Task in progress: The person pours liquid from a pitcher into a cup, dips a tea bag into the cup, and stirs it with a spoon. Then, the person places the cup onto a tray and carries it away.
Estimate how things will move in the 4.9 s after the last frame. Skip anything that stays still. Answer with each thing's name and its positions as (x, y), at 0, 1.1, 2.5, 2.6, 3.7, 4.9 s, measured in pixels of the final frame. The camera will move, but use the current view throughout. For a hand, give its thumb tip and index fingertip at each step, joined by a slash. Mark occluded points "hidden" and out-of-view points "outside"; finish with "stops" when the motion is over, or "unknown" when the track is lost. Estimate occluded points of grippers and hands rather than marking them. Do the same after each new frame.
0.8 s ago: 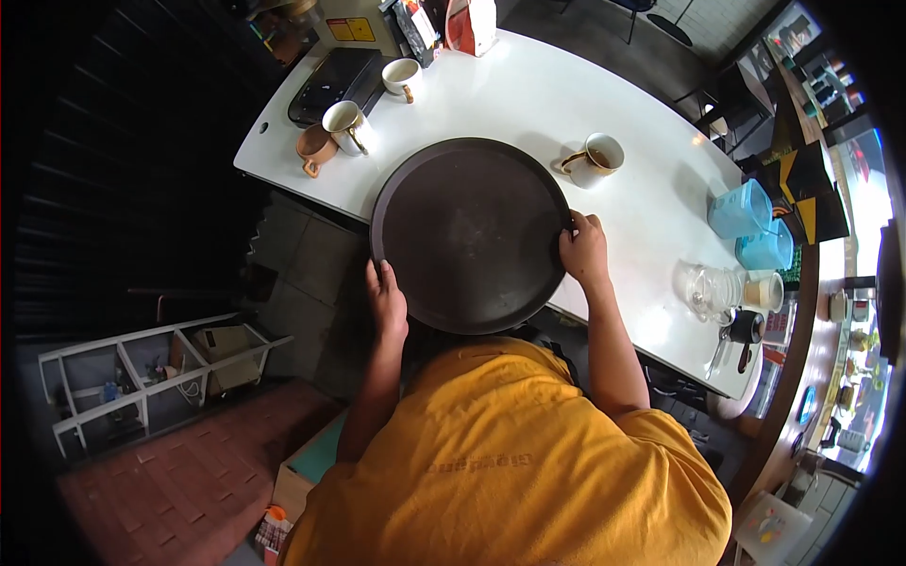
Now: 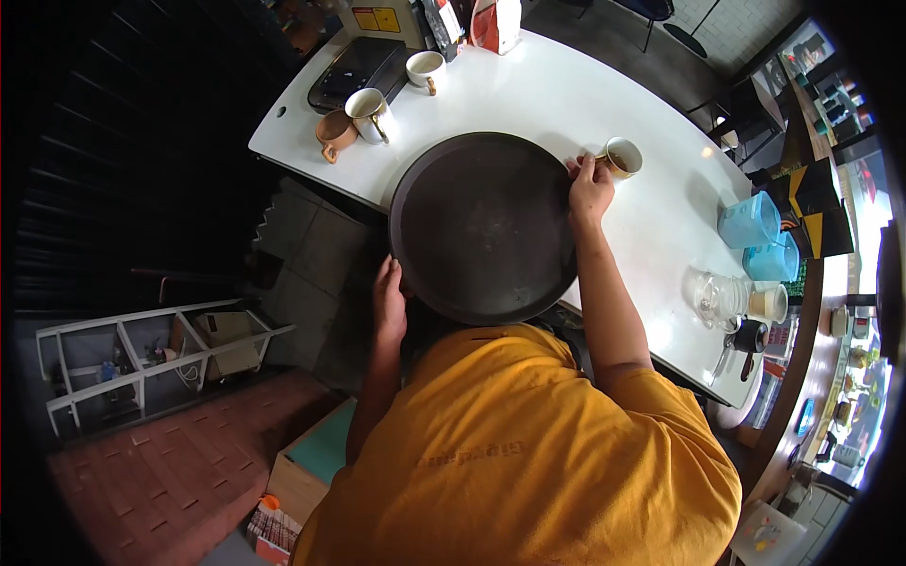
round dark brown tray: (486, 229) (509, 221) (513, 223) (512, 222) (511, 219) (374, 309)
white mug with gold handle: (617, 160) (515, 185) (529, 184) (534, 177) (506, 158) (339, 240)
left hand: (394, 262)/(400, 249) (419, 252)/(421, 241) (428, 244)/(425, 239) (429, 244)/(427, 239) (427, 237)/(424, 238) (298, 368)/(296, 363)
right hand: (590, 156)/(581, 158) (522, 218)/(516, 225) (541, 212)/(541, 216) (546, 205)/(544, 211) (577, 157)/(582, 156) (437, 227)/(450, 202)

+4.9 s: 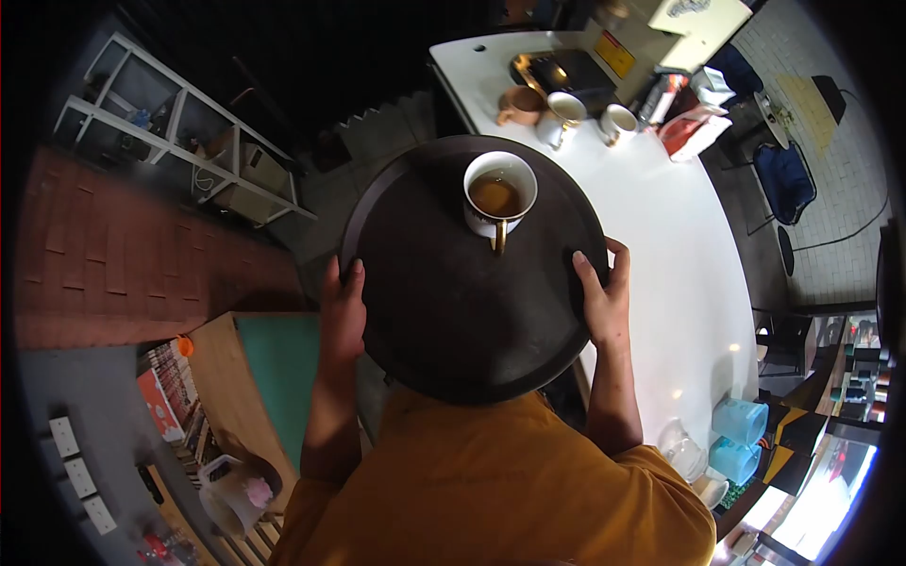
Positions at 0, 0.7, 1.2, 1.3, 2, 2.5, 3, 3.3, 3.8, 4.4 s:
round dark brown tray: (474, 270) (275, 152) (306, 32) (319, 16) outside outside outside outside outside outside
white mug with gold handle: (498, 194) (287, 95) (310, 3) outside outside outside outside outside outside (686, 2)
left hand: (355, 262)/(346, 255) (212, 170)/(219, 168) (245, 58)/(247, 60) (259, 38)/(260, 40) outside outside outside outside outside outside
right hand: (581, 254)/(595, 242) (363, 110)/(379, 83) (374, 3)/outside outside outside outside outside outside outside (669, 0)/(677, 8)

